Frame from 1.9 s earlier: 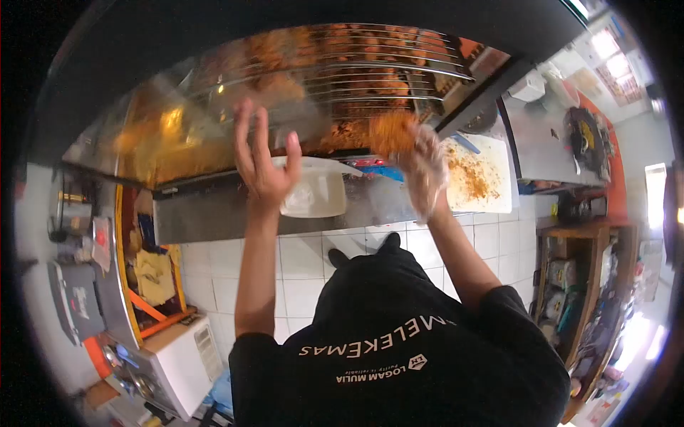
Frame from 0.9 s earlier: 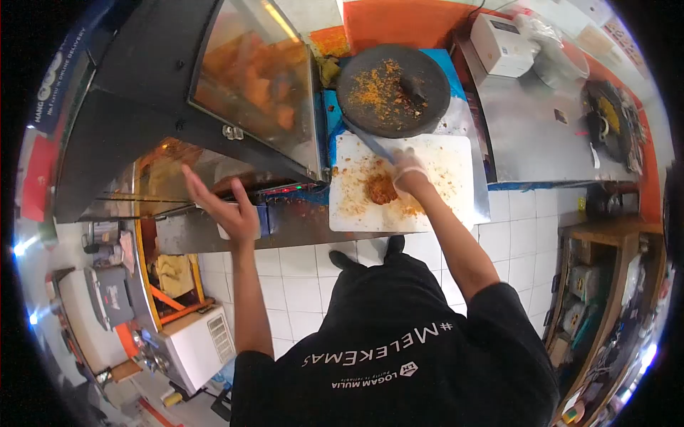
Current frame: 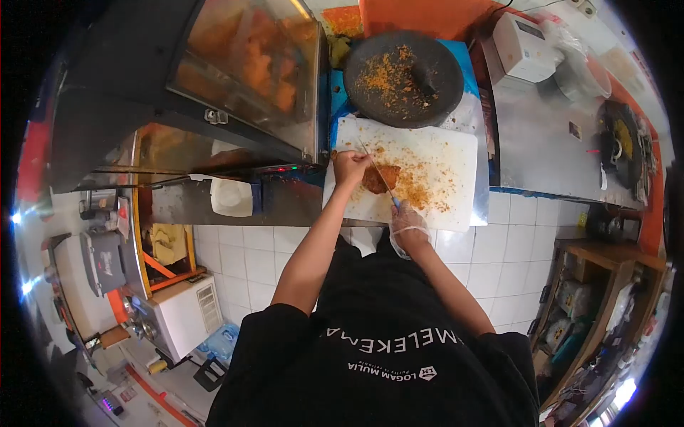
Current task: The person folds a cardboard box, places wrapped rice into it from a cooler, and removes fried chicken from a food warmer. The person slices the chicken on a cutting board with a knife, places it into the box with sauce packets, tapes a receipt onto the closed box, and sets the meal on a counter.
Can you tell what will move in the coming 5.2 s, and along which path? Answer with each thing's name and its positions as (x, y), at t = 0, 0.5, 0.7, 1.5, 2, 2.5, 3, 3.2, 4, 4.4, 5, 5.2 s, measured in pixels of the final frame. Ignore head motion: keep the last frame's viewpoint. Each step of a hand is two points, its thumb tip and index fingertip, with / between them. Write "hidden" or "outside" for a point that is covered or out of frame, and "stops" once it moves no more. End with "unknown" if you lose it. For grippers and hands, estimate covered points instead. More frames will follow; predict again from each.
breaded fried chicken cutlet: (381, 178) (381, 178) (381, 178) (381, 178) (381, 178) (381, 178) (381, 178) (376, 177) (297, 206) (237, 194) stops
blue kitchen knife: (386, 185) (380, 172) (376, 180) (370, 183) (391, 182) (401, 180) (405, 152) (416, 155) stops
left hand: (372, 155)/(366, 159) (370, 147)/(365, 150) (368, 158)/(363, 163) (359, 162)/(353, 168) (378, 156)/(372, 161) (384, 152)/(378, 161) (357, 173)/(361, 179) (326, 219)/(330, 219) (254, 264)/(254, 256) (229, 267)/(227, 259) (413, 237)/(417, 221) (418, 170)/(410, 160)
right hand: (394, 207)/(402, 212) (391, 201)/(403, 204) (388, 208)/(398, 211) (380, 211)/(388, 214) (399, 202)/(410, 204) (412, 197)/(418, 195) (429, 173)/(437, 167) (387, 180)/(393, 162) (274, 218)/(268, 209) (222, 211)/(217, 203) (429, 212)/(440, 202) (393, 237)/(416, 209)

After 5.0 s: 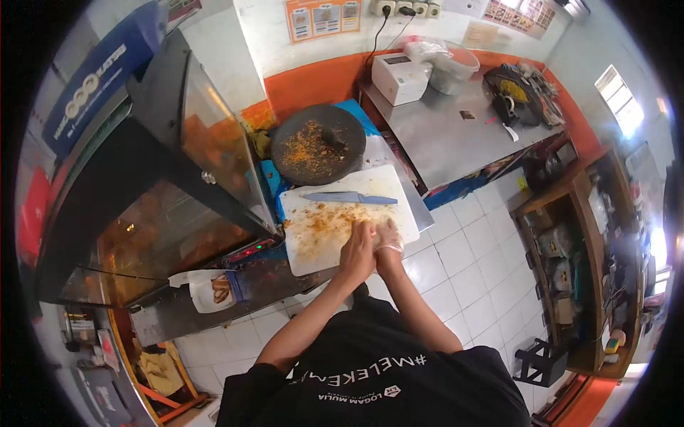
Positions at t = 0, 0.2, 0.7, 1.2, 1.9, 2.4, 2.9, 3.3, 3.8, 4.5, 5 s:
breaded fried chicken cutlet: (221, 288) (221, 288) (221, 288) (221, 288) (338, 286) (450, 175) (477, 138) (488, 130) stops
orange and white cardboard meal box: (213, 290) (213, 290) (213, 290) (220, 291) (321, 287) (447, 171) (477, 133) (489, 124) stops
dark sauce packet: (467, 114) (467, 114) (467, 114) (467, 114) (467, 114) (467, 114) (467, 114) (467, 114) (453, 98) (505, 120) (485, 125)
left hand: (375, 246)/(371, 230) (355, 199)/(345, 194) (245, 284)/(235, 279) (197, 290)/(192, 289) (300, 286)/(297, 287) (433, 165)/(426, 169) (466, 129)/(458, 127) (463, 106)/(460, 102) (461, 98)/(458, 98) (507, 110)/(507, 108) (503, 126)/(501, 124)
right hand: (379, 228)/(384, 219) (358, 244)/(363, 216) (296, 197)/(295, 199) (301, 198)/(300, 192) (455, 338)/(455, 343) (503, 254)/(502, 249) (530, 225)/(527, 227) (533, 215)/(531, 218) (541, 183)/(538, 186) (529, 141)/(526, 141) (530, 140)/(527, 139)

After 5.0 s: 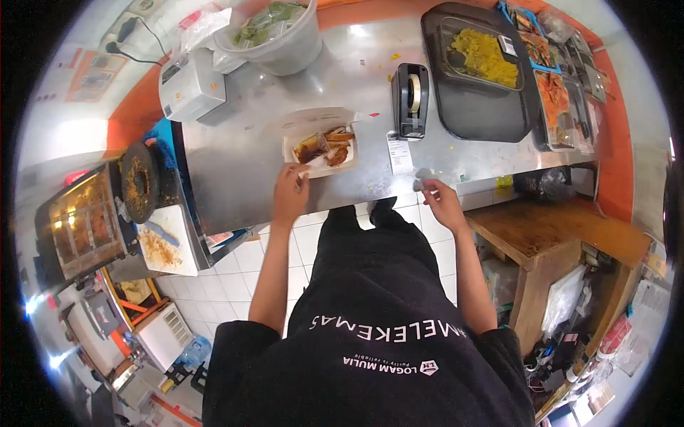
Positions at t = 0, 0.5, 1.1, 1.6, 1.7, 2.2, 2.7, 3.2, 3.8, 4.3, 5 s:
red pen: (372, 115) (354, 119) (375, 177) (381, 192) (390, 182) (430, 179) (421, 176) (423, 175) (407, 167) stops
left hand: (310, 177)/(310, 169) (371, 220)/(376, 212) (372, 202)/(375, 195) (344, 189)/(350, 183) (343, 191)/(349, 184) (394, 186)/(403, 175) (394, 188)/(404, 174) (390, 190)/(395, 181) (285, 154)/(272, 121) (306, 178)/(289, 155) (322, 186)/(308, 154)
right hand: (425, 192)/(424, 184) (368, 141)/(368, 132) (383, 187)/(386, 182) (379, 185)/(376, 170) (390, 187)/(389, 175) (419, 165)/(417, 169) (411, 166)/(410, 168) (415, 169)/(417, 163) (335, 150)/(336, 106) (327, 174)/(333, 137) (345, 186)/(344, 145)

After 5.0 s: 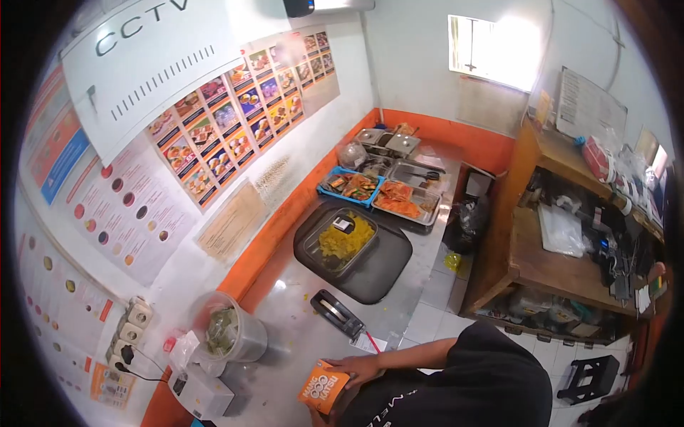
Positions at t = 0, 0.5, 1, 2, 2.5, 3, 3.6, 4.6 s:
orange and white cardboard meal box: (324, 388) (315, 383) (320, 382) (321, 375) stops
left hand: (335, 399)/(312, 391) (331, 397)/(305, 388) (334, 394)/(303, 382) (333, 389)/(314, 373) (332, 386)/(311, 370) (329, 382)/(309, 373) (330, 382)/(310, 370) (334, 384)/(312, 373)
right hand: (349, 389)/(325, 370) (337, 377)/(319, 372) (342, 380)/(325, 372) (345, 323)/(349, 324) (368, 326)/(374, 327) (336, 372)/(343, 373) (337, 380)/(339, 376) (376, 349)/(378, 347)

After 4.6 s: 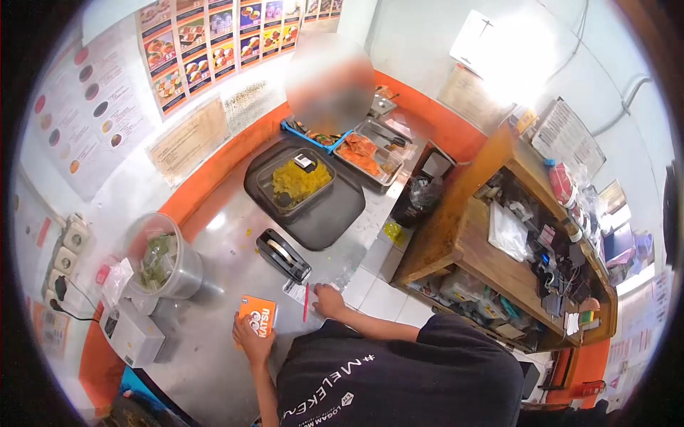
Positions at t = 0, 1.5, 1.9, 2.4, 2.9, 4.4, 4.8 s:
orange and white cardboard meal box: (255, 320) (248, 327) (247, 327) (247, 330) (247, 330) (247, 324) (281, 329)
white paper receipt: (299, 292) (252, 328) (251, 328) (251, 331) (251, 332) (249, 330) (275, 337)
left hand: (272, 333)/(250, 317) (266, 337)/(242, 326) (265, 338)/(240, 326) (267, 339)/(241, 326) (268, 340)/(242, 326) (268, 336)/(239, 322) (280, 347)/(257, 328)
right hand: (316, 300)/(319, 297) (298, 265)/(303, 261) (310, 276)/(311, 280) (264, 324)/(268, 321) (266, 293)/(272, 282) (257, 322)/(260, 317) (358, 321)/(361, 319)

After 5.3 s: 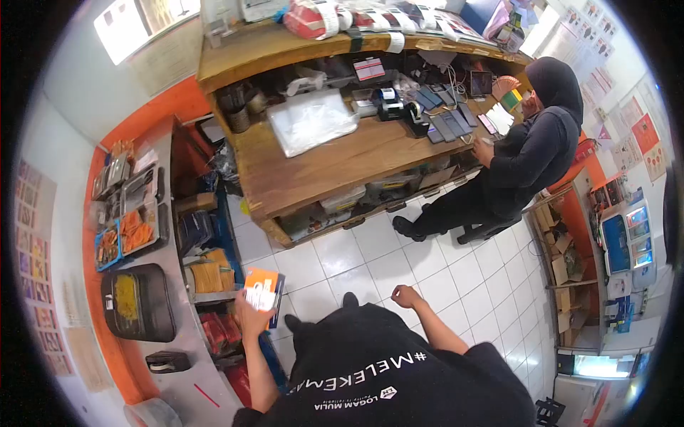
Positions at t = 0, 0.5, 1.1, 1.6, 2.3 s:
orange and white cardboard meal box: (263, 295) (311, 185) (352, 127) (347, 136) (367, 139)
white paper receipt: (260, 297) (310, 190) (350, 128) (347, 137) (366, 139)
left hand: (272, 310)/(245, 291) (311, 213)/(297, 183) (351, 151)/(336, 126) (316, 298)/(295, 297) (350, 334)/(337, 334)
right hand: (391, 298)/(395, 297) (386, 259)/(388, 259) (372, 181)/(371, 177) (355, 153)/(343, 129) (327, 200)/(320, 181)

